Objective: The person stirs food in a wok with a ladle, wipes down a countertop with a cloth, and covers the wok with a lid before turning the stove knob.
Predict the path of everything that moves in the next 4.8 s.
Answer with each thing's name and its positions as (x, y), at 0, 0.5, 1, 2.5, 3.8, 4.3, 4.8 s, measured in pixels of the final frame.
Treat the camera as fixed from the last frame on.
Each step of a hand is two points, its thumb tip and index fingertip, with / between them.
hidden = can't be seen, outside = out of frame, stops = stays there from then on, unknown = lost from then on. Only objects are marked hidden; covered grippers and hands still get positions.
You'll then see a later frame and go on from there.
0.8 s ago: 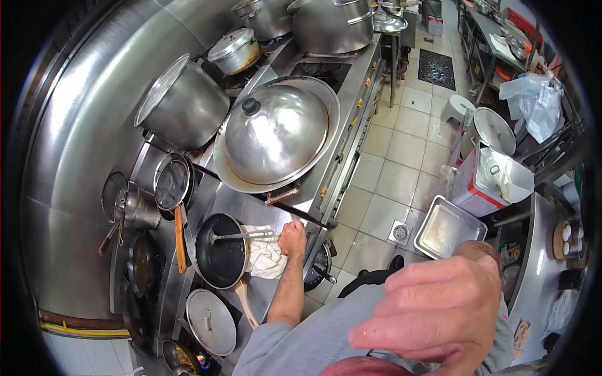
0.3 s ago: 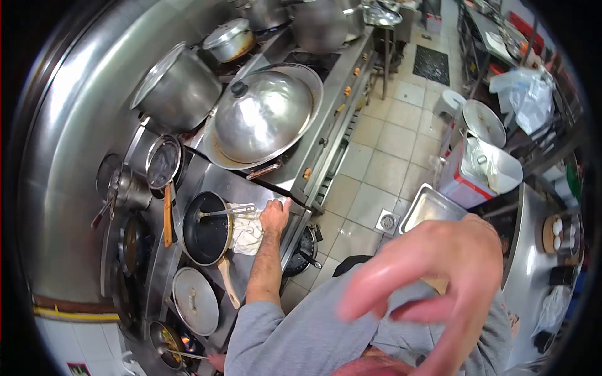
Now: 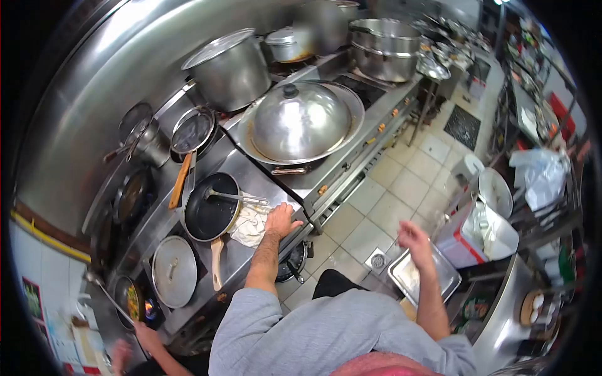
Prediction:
right hand: (400, 237)/(399, 222) (406, 303)/(405, 300) (394, 273)/(390, 268) (389, 274)/(389, 272) (392, 283)/(392, 282) stops

